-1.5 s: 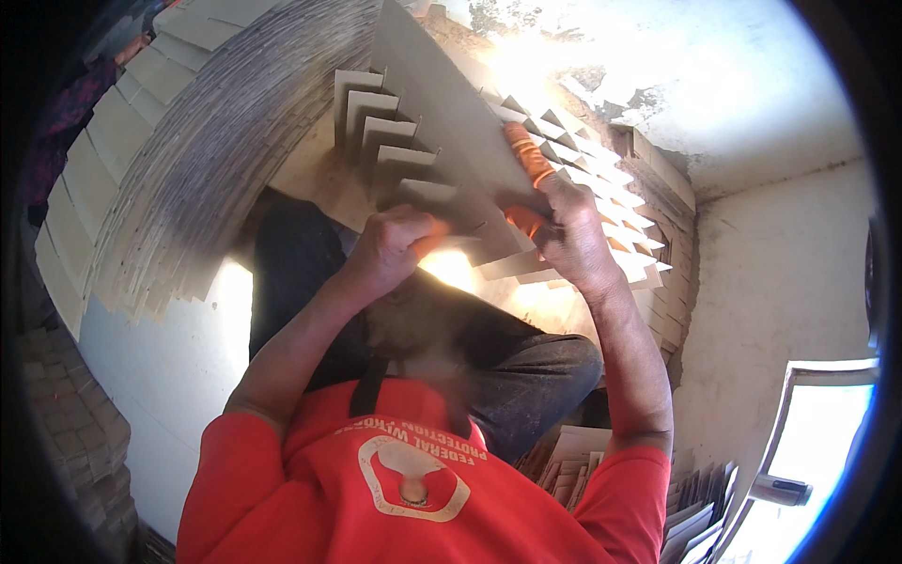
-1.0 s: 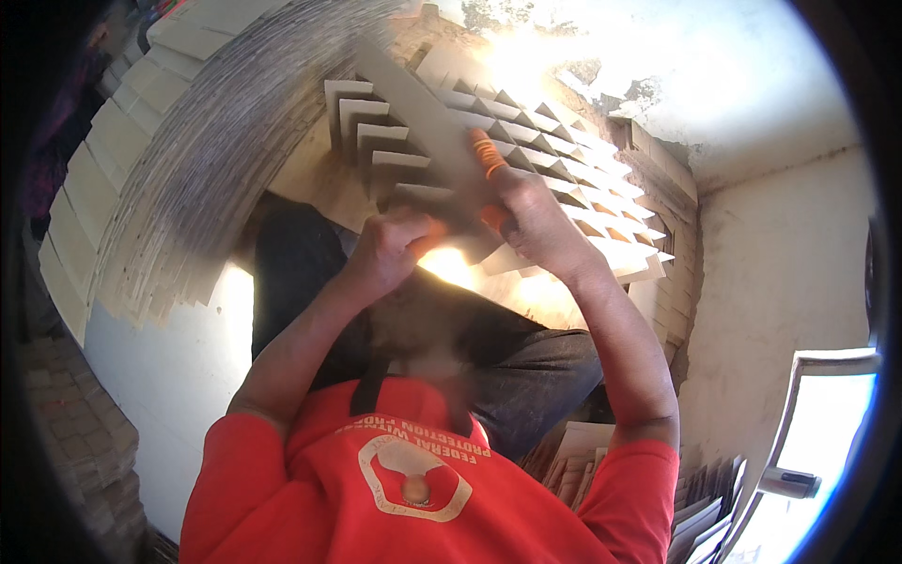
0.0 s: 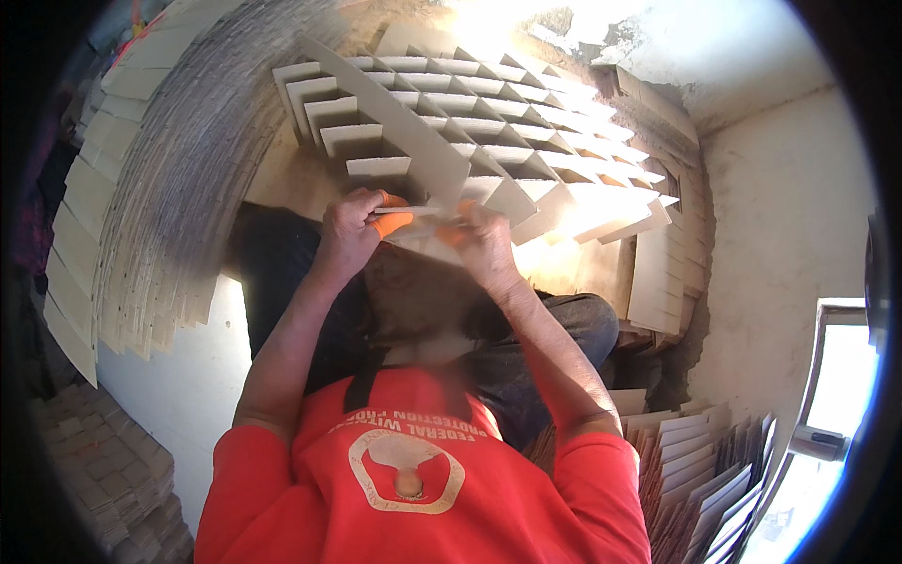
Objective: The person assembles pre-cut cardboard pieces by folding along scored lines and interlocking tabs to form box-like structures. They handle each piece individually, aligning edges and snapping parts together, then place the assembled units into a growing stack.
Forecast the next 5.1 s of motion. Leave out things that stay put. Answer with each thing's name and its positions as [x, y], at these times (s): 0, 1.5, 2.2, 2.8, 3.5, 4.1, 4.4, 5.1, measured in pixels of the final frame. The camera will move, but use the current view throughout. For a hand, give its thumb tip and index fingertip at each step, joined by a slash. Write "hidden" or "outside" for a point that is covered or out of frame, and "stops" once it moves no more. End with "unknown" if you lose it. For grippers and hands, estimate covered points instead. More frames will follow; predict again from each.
cardboard divider grid: [476, 141] [482, 145] [476, 143] [458, 145] [577, 103] [93, 109] [139, 104] [167, 67]
short slotted cardboard sheet: [395, 120] [398, 158] hidden hidden hidden hidden hidden hidden
left hand: [395, 220]/[399, 204] [405, 213]/[413, 146] [401, 202]/[408, 118] [403, 119]/[412, 92] [482, 82]/[530, 38] [96, 182]/[92, 144] [107, 191]/[104, 153] [232, 150]/[232, 139]
right hand: [437, 227]/[445, 216] [468, 316]/[468, 301] [554, 98]/[588, 65] [534, 166]/[536, 141] [586, 200]/[578, 177] [596, 256]/[596, 251] [643, 285]/[645, 280] [640, 297]/[649, 274]

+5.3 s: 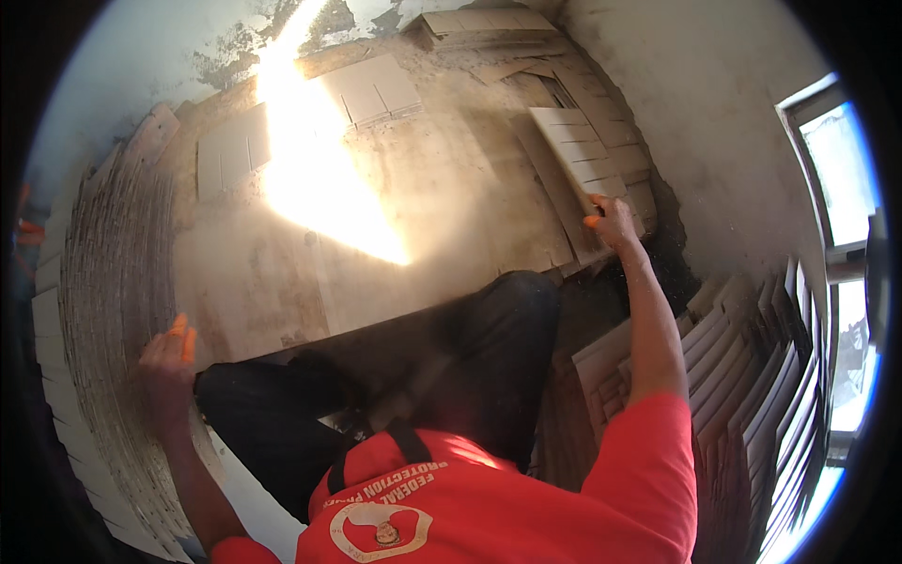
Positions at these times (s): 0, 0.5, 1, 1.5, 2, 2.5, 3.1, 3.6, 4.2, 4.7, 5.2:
short slotted cardboard sheet: [581, 162] [316, 163] [358, 57] [346, 70] [354, 64] [362, 63] [389, 54] [404, 59] [416, 59] [415, 54] [414, 51]
long slotted cardboard sheet: [307, 124] [307, 124] [307, 124] [307, 124] [287, 136] [285, 154] [305, 225] [333, 203] [337, 202] [334, 207] hidden
long slotted cardboard sheet: hidden hidden hidden hidden hidden hidden [302, 115] [302, 115] [300, 114] [298, 137] [325, 184]
left hand: [186, 337]/[179, 323] [272, 209]/[285, 206] [327, 142]/[318, 134] [349, 132]/[345, 130] [352, 131]/[359, 108] [356, 156]/[361, 137] [404, 220]/[409, 195] [357, 120]/[357, 105] [366, 100]/[369, 89] [368, 131]/[366, 127] [439, 197]/[425, 175]
right hand: [601, 214]/[595, 192] [418, 178]/[403, 182] [503, 131]/[503, 134] [472, 133]/[480, 145] [477, 132]/[482, 141] [473, 128]/[481, 144] [473, 132]/[476, 145] [473, 135]/[476, 144] [496, 159]/[474, 146] [492, 154]/[473, 147] [475, 137]/[479, 146]

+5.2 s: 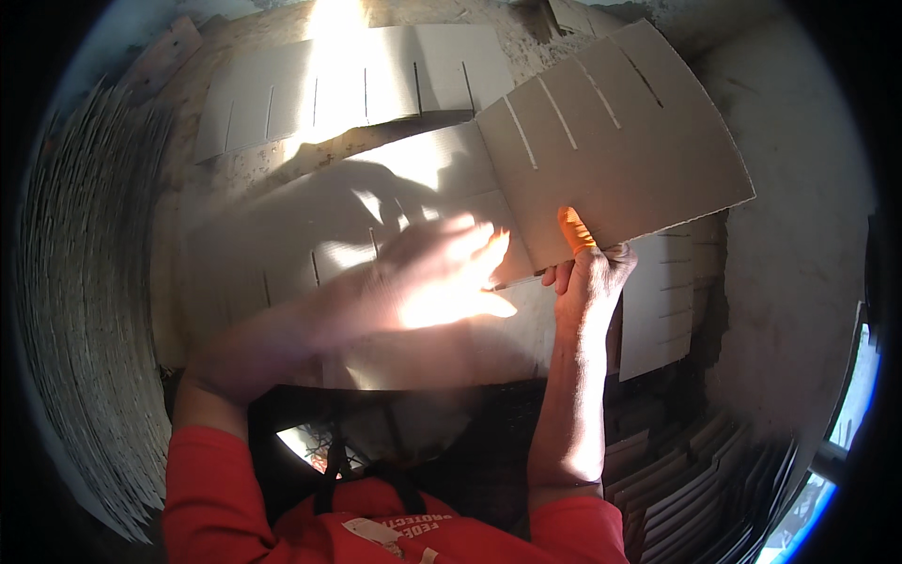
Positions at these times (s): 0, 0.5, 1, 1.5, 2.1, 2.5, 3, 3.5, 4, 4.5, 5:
short slotted cardboard sheet: [609, 148] [613, 148] [619, 139] [621, 132] [634, 135] [639, 138] [636, 145] [641, 145] [631, 133] [620, 132] [622, 138]
long slotted cardboard sheet: [345, 233] [369, 226] [374, 229] [379, 232] [392, 257] hidden hidden hidden hidden hidden hidden
long slotted cardboard sheet: [350, 82] [350, 82] [342, 69] [353, 74] [352, 129] [368, 183] [398, 227] [411, 224] [404, 227] [398, 256] hidden
long slotted cardboard sheet: hidden hidden hidden hidden hidden [375, 51] [375, 51] [368, 65] [413, 5] [445, 59] [442, 65]
left hand: [496, 283]/[488, 245] [429, 87]/[427, 91] [441, 64]/[443, 58] [438, 94]/[450, 78] [472, 151]/[471, 154] [501, 217]/[494, 216] [453, 100]/[429, 74] [430, 70]/[426, 71] [478, 72]/[484, 56] [482, 143]/[495, 129] [488, 165]/[497, 152]
right hand: [571, 218]/[573, 235] [576, 236]/[570, 239] [572, 229]/[562, 225] [571, 228]/[557, 218] [561, 208]/[557, 224] [586, 219]/[588, 234] [606, 249]/[595, 245] [596, 235]/[600, 260] [585, 242]/[581, 230] [565, 227]/[567, 246] [585, 221]/[597, 220]

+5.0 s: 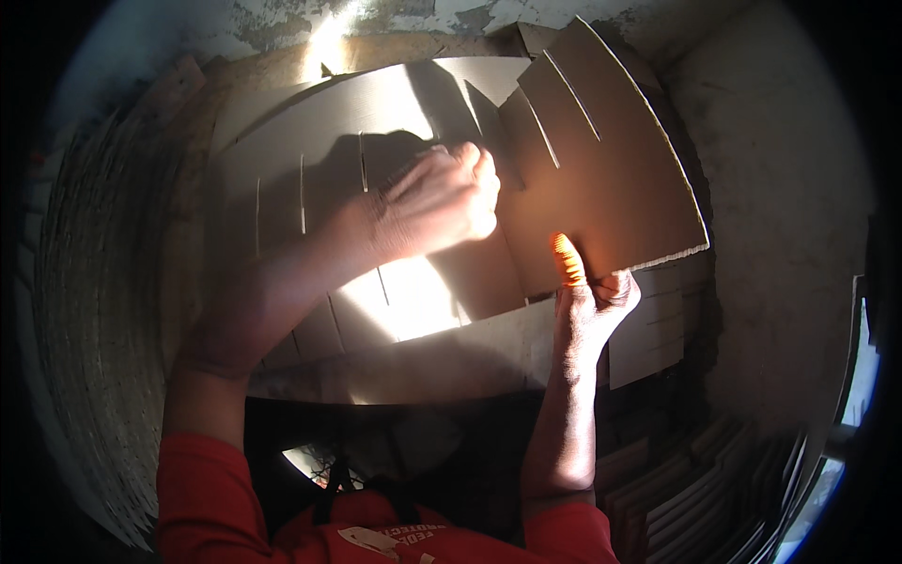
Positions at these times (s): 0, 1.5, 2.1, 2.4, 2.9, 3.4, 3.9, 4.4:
short slotted cardboard sheet: [592, 166] [603, 181] [609, 182] stops
long slotted cardboard sheet: [352, 169] [384, 254] [395, 254] [402, 254] [460, 298] [466, 311] [478, 355] hidden
long slotted cardboard sheet: hidden [340, 120] [335, 113] [344, 84] [382, 77] [367, 89] [360, 130] [385, 250]
left hand: [468, 201]/[474, 188] [424, 147]/[418, 134] [407, 104]/[414, 104] [429, 85]/[432, 83] [472, 82]/[478, 82] [478, 111]/[474, 123] [508, 171]/[498, 177] [476, 147]/[458, 128]
right hand: [557, 249]/[571, 247] [568, 261]/[579, 262] [573, 260]/[576, 278] [569, 259]/[576, 292] [564, 269]/[568, 285] [556, 270]/[562, 272] [588, 272]/[603, 259] [590, 276]/[606, 268]

